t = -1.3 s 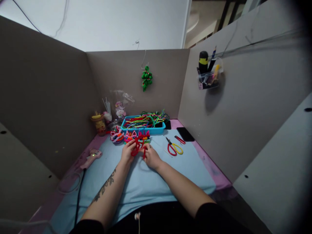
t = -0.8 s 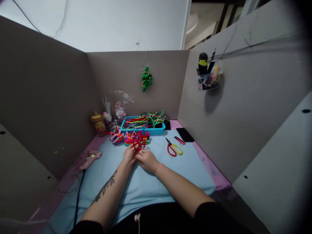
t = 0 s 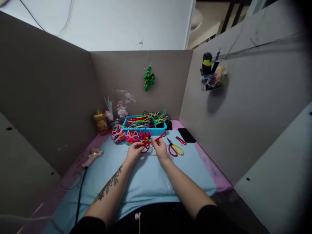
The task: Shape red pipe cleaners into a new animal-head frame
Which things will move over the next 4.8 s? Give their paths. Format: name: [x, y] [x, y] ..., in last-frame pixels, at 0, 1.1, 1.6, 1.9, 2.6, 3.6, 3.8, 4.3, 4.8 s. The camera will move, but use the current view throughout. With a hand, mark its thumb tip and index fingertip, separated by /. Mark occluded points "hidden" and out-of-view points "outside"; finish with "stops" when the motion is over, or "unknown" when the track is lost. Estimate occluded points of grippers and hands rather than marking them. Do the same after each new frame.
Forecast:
right hand: [153, 141]/[153, 141] [150, 144]/[151, 146] [150, 144]/[150, 145] [148, 146]/[149, 147] [150, 142]/[150, 144] [150, 146]/[151, 148] [150, 146]/[152, 148] [150, 147]/[153, 150] [152, 145]/[153, 145]

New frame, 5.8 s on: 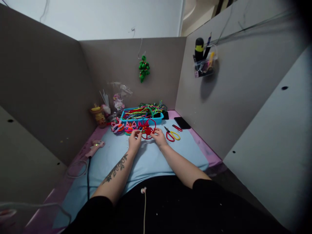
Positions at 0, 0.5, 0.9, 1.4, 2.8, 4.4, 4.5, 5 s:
red pipe cleaner frame: [148, 131] [147, 135] [147, 136] [144, 133] [146, 136] [146, 140] [145, 140] [144, 137]
right hand: [150, 133]/[151, 135] [149, 135]/[149, 136] [149, 135]/[150, 137] [148, 135]/[148, 135] [148, 134]/[149, 138] [157, 130]/[157, 130] [157, 130]/[158, 130] [162, 128]/[162, 128]

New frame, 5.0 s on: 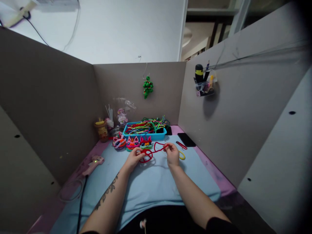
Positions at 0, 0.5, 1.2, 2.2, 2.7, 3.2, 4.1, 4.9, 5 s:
red pipe cleaner frame: [147, 155] [146, 153] [148, 155] [148, 154] [148, 155] [149, 153] [136, 149] [149, 155] [149, 155]
left hand: [146, 154]/[143, 152] [145, 152]/[141, 151] [146, 154]/[143, 152] [145, 153]/[142, 152] [146, 153]/[142, 151] [147, 152]/[143, 151] [135, 147]/[131, 148] [148, 154]/[145, 153] [148, 154]/[145, 153]
right hand: [166, 145]/[166, 145] [160, 149]/[159, 149] [156, 151]/[158, 153] [153, 152]/[156, 155] [152, 155]/[151, 152] [159, 150]/[159, 148] [152, 162]/[150, 168] [156, 152]/[155, 152] [156, 152]/[155, 151]

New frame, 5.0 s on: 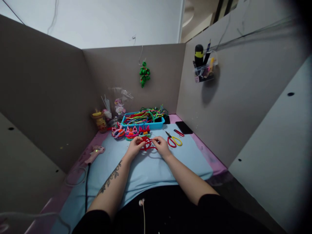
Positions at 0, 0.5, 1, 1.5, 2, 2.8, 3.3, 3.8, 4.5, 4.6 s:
red pipe cleaner frame: [147, 143] [145, 142] [136, 138] [142, 141] [148, 144] [148, 145] [147, 145] [148, 144] [145, 141] [145, 141]
left hand: [146, 142]/[143, 141] [143, 140]/[140, 139] [135, 136]/[131, 136] [141, 139]/[139, 139] [145, 141]/[145, 139] [147, 144]/[147, 141] [147, 143]/[146, 140] [147, 143]/[146, 140] [144, 140]/[143, 137] [144, 140]/[144, 137]
right hand: [154, 140]/[153, 140] [144, 151]/[144, 145] [150, 153]/[149, 153] [151, 141]/[149, 136] [151, 142]/[150, 143] [151, 143]/[150, 145] [150, 145]/[149, 145] [150, 143]/[150, 145] [148, 146]/[148, 142] [148, 145]/[148, 143]

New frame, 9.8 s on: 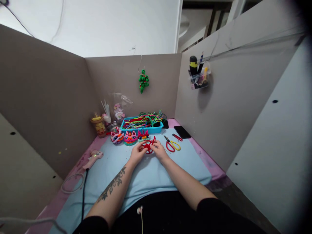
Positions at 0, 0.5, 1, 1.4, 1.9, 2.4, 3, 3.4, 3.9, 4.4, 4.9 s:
left hand: [148, 148]/[147, 141] [143, 146]/[143, 144] [149, 150]/[149, 145] [149, 149]/[149, 147] [148, 149]/[147, 147] [148, 148]/[148, 145] [150, 150]/[147, 148] [149, 149]/[147, 148] [146, 148]/[144, 145] [142, 145]/[139, 143] [142, 146]/[140, 143]
right hand: [150, 145]/[151, 148] [152, 142]/[153, 146] [151, 144]/[152, 147] [150, 145]/[151, 148] [151, 145]/[152, 148] [151, 144]/[152, 146] [151, 145]/[152, 147] [151, 145]/[153, 147] [156, 142]/[156, 141] [151, 146]/[151, 148] [155, 144]/[156, 144]

